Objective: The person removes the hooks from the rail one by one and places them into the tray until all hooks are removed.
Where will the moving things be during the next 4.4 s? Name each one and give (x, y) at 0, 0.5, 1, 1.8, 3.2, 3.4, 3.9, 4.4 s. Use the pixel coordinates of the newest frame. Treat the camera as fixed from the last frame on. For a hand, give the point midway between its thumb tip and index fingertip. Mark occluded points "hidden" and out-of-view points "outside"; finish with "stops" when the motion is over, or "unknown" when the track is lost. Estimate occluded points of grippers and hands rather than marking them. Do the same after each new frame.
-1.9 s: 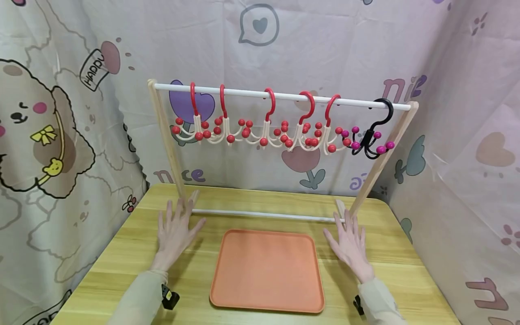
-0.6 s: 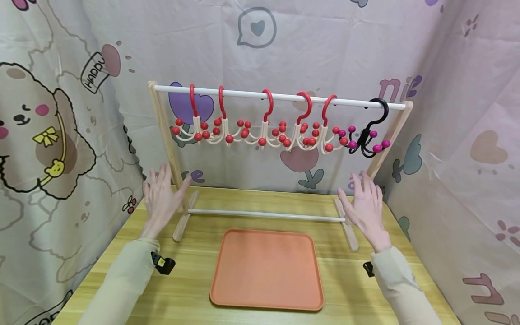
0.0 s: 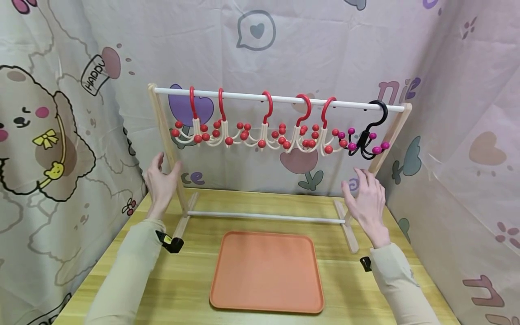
left hand: (163, 156) (160, 149) (159, 145) stops
right hand: (347, 176) (365, 164) (379, 144) (380, 123) (378, 118) (378, 117) (381, 110) (382, 111)

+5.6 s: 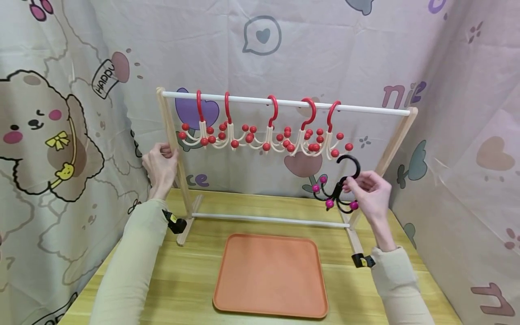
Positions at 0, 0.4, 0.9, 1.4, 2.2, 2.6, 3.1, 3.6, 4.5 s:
black hook with magenta ball tips: (339, 188) (305, 209) (275, 226) (258, 236) (245, 240) stops
right hand: (347, 181) (309, 203) (275, 221) (256, 231) (243, 236) (241, 237) (241, 237) (241, 235) (261, 217)

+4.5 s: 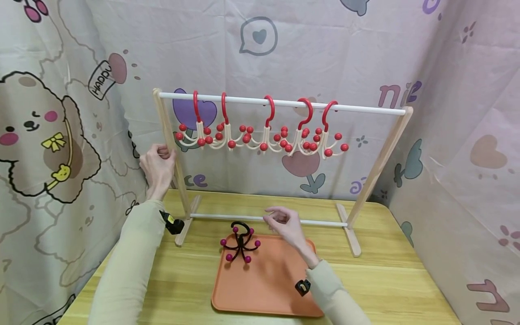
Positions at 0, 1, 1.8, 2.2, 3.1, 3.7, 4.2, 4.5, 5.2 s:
red and cream multi-prong hook: (324, 138) (324, 138) (324, 138) (324, 138) (324, 135) (326, 134) (329, 133) (331, 132) (339, 131)
right hand: (259, 217) (298, 182) (326, 145) (325, 129) (319, 118) (324, 117) (328, 114) (331, 114) (341, 113)

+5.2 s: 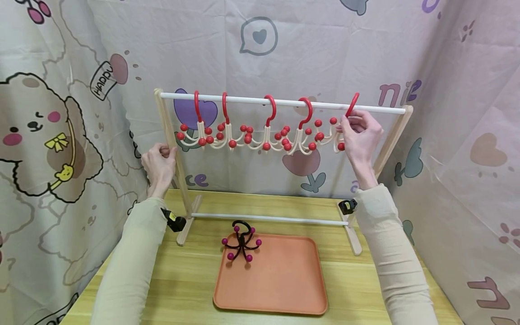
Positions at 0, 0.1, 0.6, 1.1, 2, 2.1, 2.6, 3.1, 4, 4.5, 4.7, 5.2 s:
red and cream multi-prong hook: (339, 130) (341, 129) (348, 129) (354, 133) (345, 170) (342, 177) (318, 202) (297, 220) (276, 239) (272, 242) stops
right hand: (341, 112) (344, 111) (358, 112) (367, 121) (358, 160) (354, 167) (325, 196) (302, 217) (279, 234) (275, 238) stops

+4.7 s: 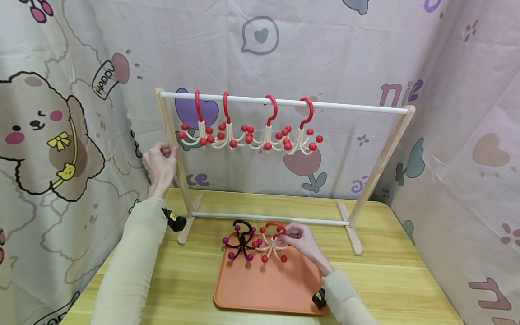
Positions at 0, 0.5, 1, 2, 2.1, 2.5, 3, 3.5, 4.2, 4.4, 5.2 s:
right hand: (276, 239) (276, 240) (276, 240) (281, 230) (283, 226) (293, 204) (309, 169) (316, 144) (308, 122) (305, 119) (311, 116)

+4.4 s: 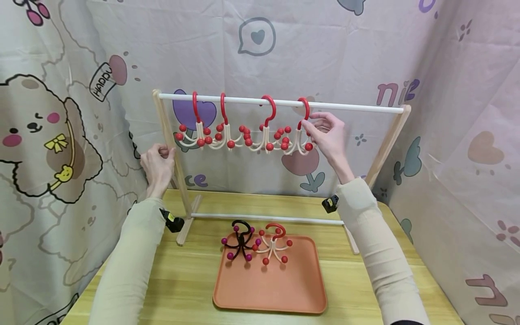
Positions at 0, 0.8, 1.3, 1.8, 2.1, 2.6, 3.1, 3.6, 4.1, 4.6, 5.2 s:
red and cream multi-prong hook: (298, 135) (305, 135) (309, 131) (310, 129) (313, 129) (315, 159) (312, 203) (308, 230) (305, 242) (303, 245) (302, 246)
right hand: (302, 119) (308, 116) (315, 116) (321, 117) (326, 120) (328, 153) (324, 198) (318, 224) (314, 234) (309, 239) (308, 239)

